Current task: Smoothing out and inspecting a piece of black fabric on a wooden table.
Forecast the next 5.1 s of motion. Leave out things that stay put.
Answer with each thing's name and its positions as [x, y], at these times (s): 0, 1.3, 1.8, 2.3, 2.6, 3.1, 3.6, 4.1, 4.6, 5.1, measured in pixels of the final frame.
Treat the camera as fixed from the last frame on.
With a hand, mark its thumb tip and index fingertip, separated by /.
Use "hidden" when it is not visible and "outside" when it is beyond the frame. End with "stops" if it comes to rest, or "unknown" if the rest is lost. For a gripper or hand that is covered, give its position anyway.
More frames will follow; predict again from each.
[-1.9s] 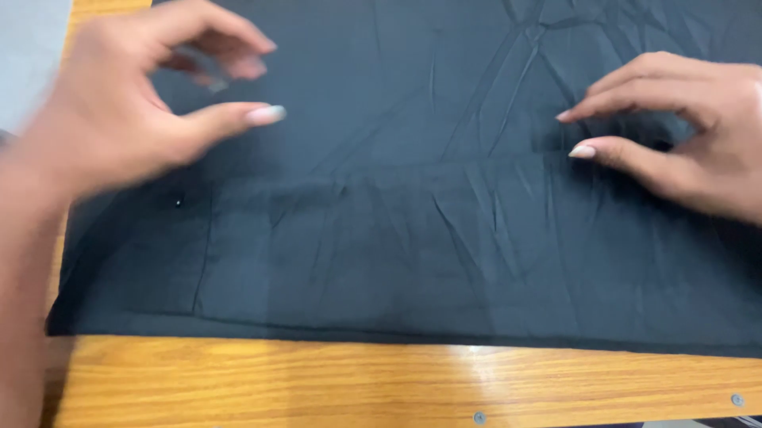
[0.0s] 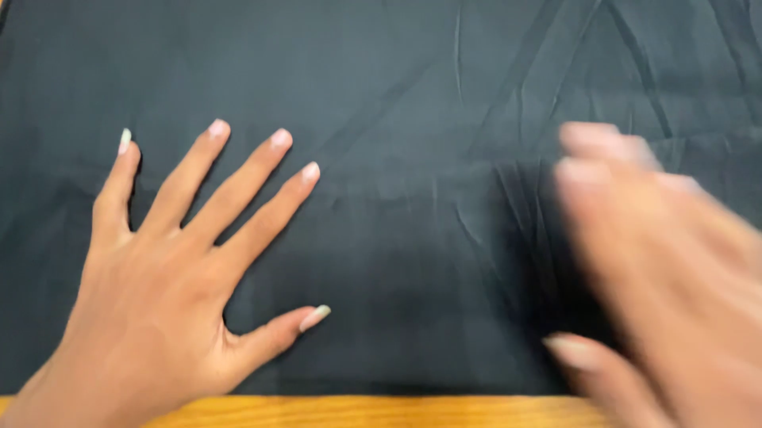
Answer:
black fabric garment: [429, 160] [429, 160] [429, 160] [404, 161] [409, 161] [406, 165] [404, 166] [388, 173] [403, 175] [404, 192]
left hand: [314, 311]/[305, 175] [314, 344]/[297, 214] [302, 336]/[296, 254] [325, 394]/[324, 362] [332, 390]/[327, 377] [313, 410]/[333, 374] [338, 406]/[331, 384] outside/[328, 394] [318, 417]/[320, 387] [324, 421]/[297, 416]

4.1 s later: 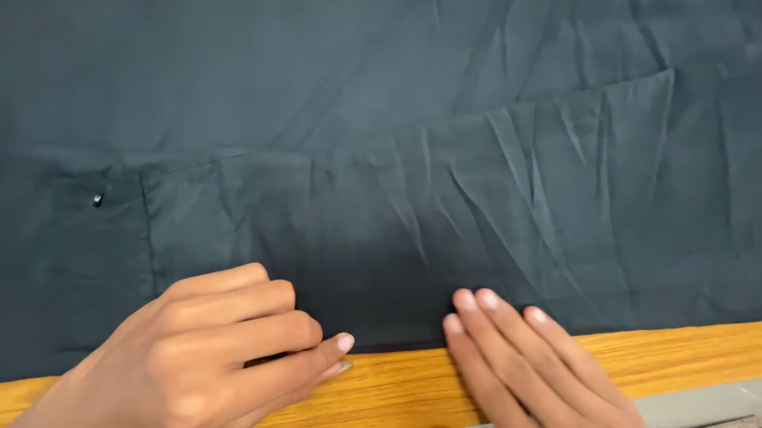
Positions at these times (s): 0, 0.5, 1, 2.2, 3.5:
black fabric garment: [414, 125] [423, 129] [435, 150] [432, 183] [432, 183]
left hand: [328, 386]/[335, 347] [319, 367]/[325, 339] [325, 371]/[298, 364] [129, 99]/outside [329, 17]/outside
right hand: [480, 372]/[463, 312] [601, 397]/[634, 329] [600, 382]/[623, 289] outside/[364, 300] [725, 137]/outside

